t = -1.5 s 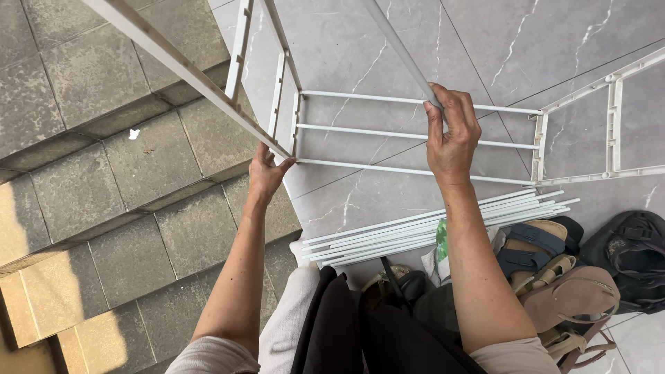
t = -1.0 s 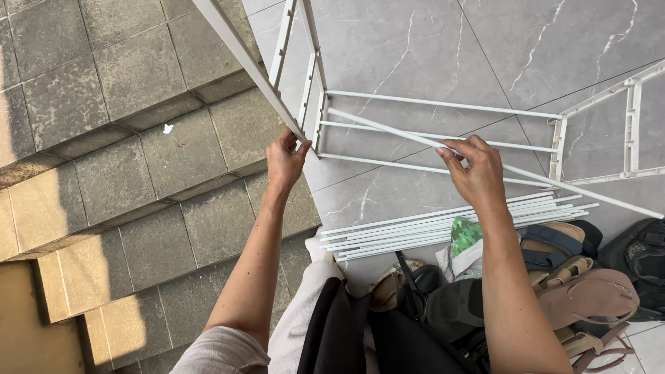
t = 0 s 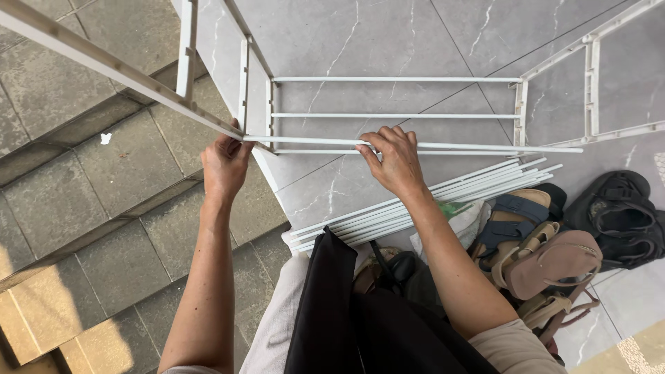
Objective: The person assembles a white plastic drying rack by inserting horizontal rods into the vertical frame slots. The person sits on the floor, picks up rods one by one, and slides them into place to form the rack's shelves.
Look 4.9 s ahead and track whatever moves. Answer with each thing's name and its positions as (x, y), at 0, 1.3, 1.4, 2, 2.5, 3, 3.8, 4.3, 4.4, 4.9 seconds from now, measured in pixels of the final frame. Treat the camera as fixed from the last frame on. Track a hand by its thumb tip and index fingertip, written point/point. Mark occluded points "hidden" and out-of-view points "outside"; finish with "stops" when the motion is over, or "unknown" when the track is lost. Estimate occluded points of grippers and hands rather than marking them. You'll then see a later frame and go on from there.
white rod: (414, 144) (423, 136) (421, 136) (413, 138) (414, 139) (426, 143) (427, 145) (417, 144) (408, 142) (399, 139)
left hand: (251, 141)/(238, 123) (249, 142)/(235, 123) (249, 141)/(235, 123) (245, 143)/(234, 124) (247, 144)/(233, 124) (253, 157)/(237, 129) (252, 148)/(238, 129) (257, 149)/(237, 130) (256, 153)/(233, 132) (397, 160)/(396, 151)
right hand: (356, 149)/(361, 143) (358, 144)/(355, 136) (357, 143)/(353, 135) (353, 144)/(352, 139) (351, 143)/(346, 133) (344, 148)/(350, 150) (334, 146)/(345, 158) (327, 145)/(334, 156) (329, 145)/(337, 147) (557, 154)/(558, 162)

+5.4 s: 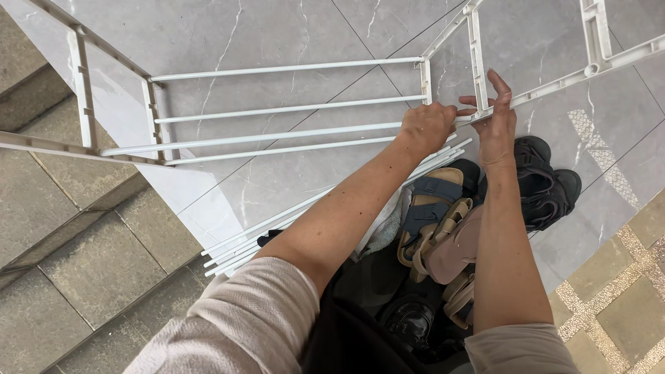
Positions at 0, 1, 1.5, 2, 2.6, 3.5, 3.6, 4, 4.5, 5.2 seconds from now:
white plastic rack frame: (293, 108) (300, 103) (295, 102) (292, 103) (289, 101) (287, 99) (288, 100) (302, 96) (288, 105) (280, 99)
left hand: (452, 130)/(448, 116) (457, 118)/(471, 106) (465, 117)/(475, 109) (463, 119)/(474, 112) (461, 116)/(470, 94) (462, 117)/(467, 100) (464, 121)/(464, 86) (203, 119)/(179, 125) (96, 156)/(68, 140) (93, 156)/(45, 124)
right hand: (512, 95)/(487, 75) (519, 95)/(490, 71) (516, 95)/(486, 71) (515, 96)/(485, 71) (509, 95)/(486, 74) (493, 87)/(471, 77) (492, 87)/(472, 76) (476, 95)/(484, 84) (478, 111)/(482, 97) (449, 128)/(480, 91)

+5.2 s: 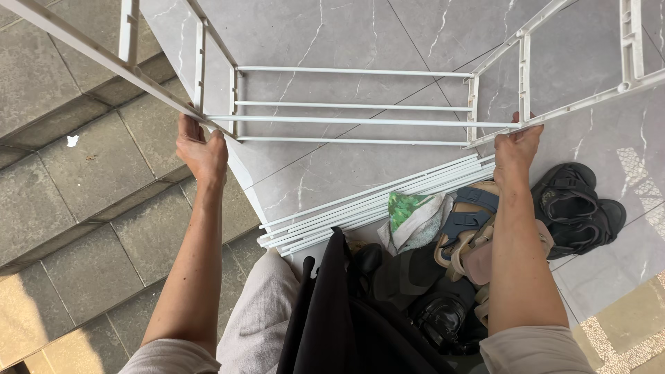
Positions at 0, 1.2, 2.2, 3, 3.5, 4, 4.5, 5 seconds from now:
white plastic rack frame: (353, 106) (377, 106) stops
left hand: (217, 129)/(194, 100) (274, 179)/(268, 168) (310, 228)/(293, 188) (312, 223)/(299, 183) stops
right hand: (496, 141)/(525, 111) (418, 180)/(416, 168) (390, 197)/(383, 183) (393, 193)/(388, 178) (392, 192)/(388, 177) (394, 193)/(389, 177) (392, 191)/(390, 174) (371, 221)/(375, 196)

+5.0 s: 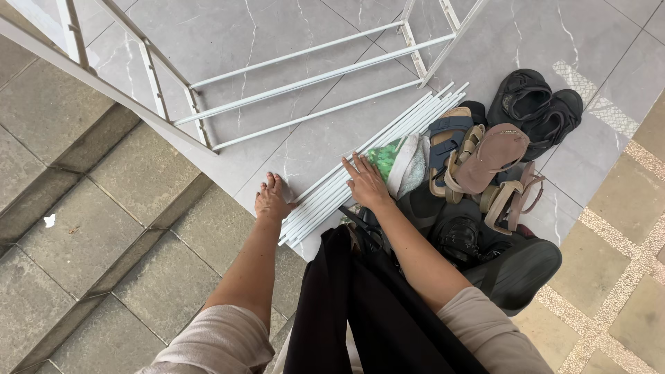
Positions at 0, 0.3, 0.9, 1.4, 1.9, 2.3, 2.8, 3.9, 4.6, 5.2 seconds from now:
white plastic rack frame: (310, 83) (310, 83) (310, 83) (310, 83) (310, 83) (310, 83) (310, 83) (310, 108) (285, 130) (306, 105)
left hand: (298, 208)/(275, 174) (294, 209)/(272, 175) (301, 188)/(269, 175) (369, 217)/(333, 200) (425, 262)/(386, 249) (484, 267)/(457, 243) (546, 193)/(525, 167) (554, 159)/(527, 138) (566, 113)/(538, 112) (555, 106)/(526, 101)
right hand: (348, 181)/(343, 158) (342, 199)/(333, 170) (340, 201)/(330, 167) (369, 172)/(364, 147) (414, 197)/(407, 164) (462, 192)/(463, 152) (514, 117)/(521, 74) (483, 74)/(484, 33) (436, 81)/(420, 40) (475, 16)/(470, 20)

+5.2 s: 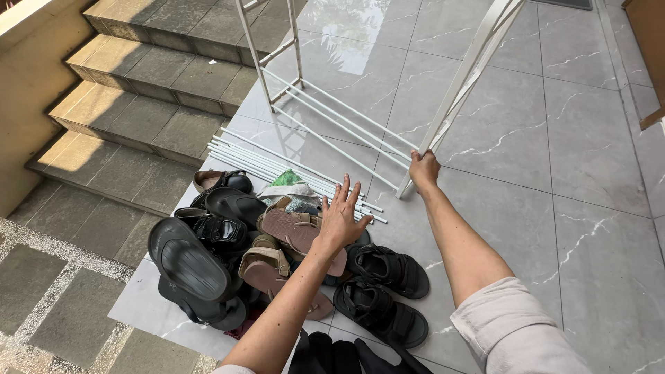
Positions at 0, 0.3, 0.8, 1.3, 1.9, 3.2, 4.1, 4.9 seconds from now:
white plastic rack frame: (343, 127) (360, 137) (416, 172) (443, 203) (459, 230) (450, 237) (474, 237) (474, 237)
left hand: (370, 221)/(357, 183) (378, 221)/(364, 183) (401, 221)/(383, 184) (376, 187)/(336, 171) (362, 193)/(354, 190) (357, 205)/(337, 182) (318, 242)/(310, 183) (313, 241)/(308, 186)
right hand: (414, 152)/(417, 159) (447, 155)/(452, 160) (537, 200)/(543, 203) (593, 232)/(605, 235) (626, 251)/(635, 252) (589, 272)/(617, 267) (337, 199)/(337, 196) (330, 166)/(330, 163)

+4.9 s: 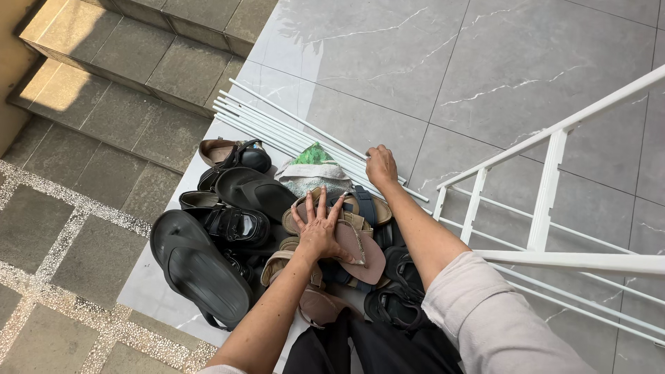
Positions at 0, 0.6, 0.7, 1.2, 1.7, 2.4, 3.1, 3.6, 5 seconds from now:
white rod: (326, 138) (319, 137) (318, 139) (323, 135) (279, 145) (313, 205) (533, 350) outside outside
left hand: (350, 267)/(342, 196) (350, 269)/(345, 200) (350, 269)/(344, 200) (347, 268)/(343, 199) (343, 263)/(331, 202) (399, 298)/(404, 292) outside outside/(481, 362) (480, 215)/(451, 177)
right hand: (368, 160)/(368, 156) (373, 166)/(374, 161) (373, 165)/(374, 160) (369, 167)/(370, 156) (355, 225)/(355, 220) (400, 319)/(398, 305) outside outside (582, 254)/(572, 256)

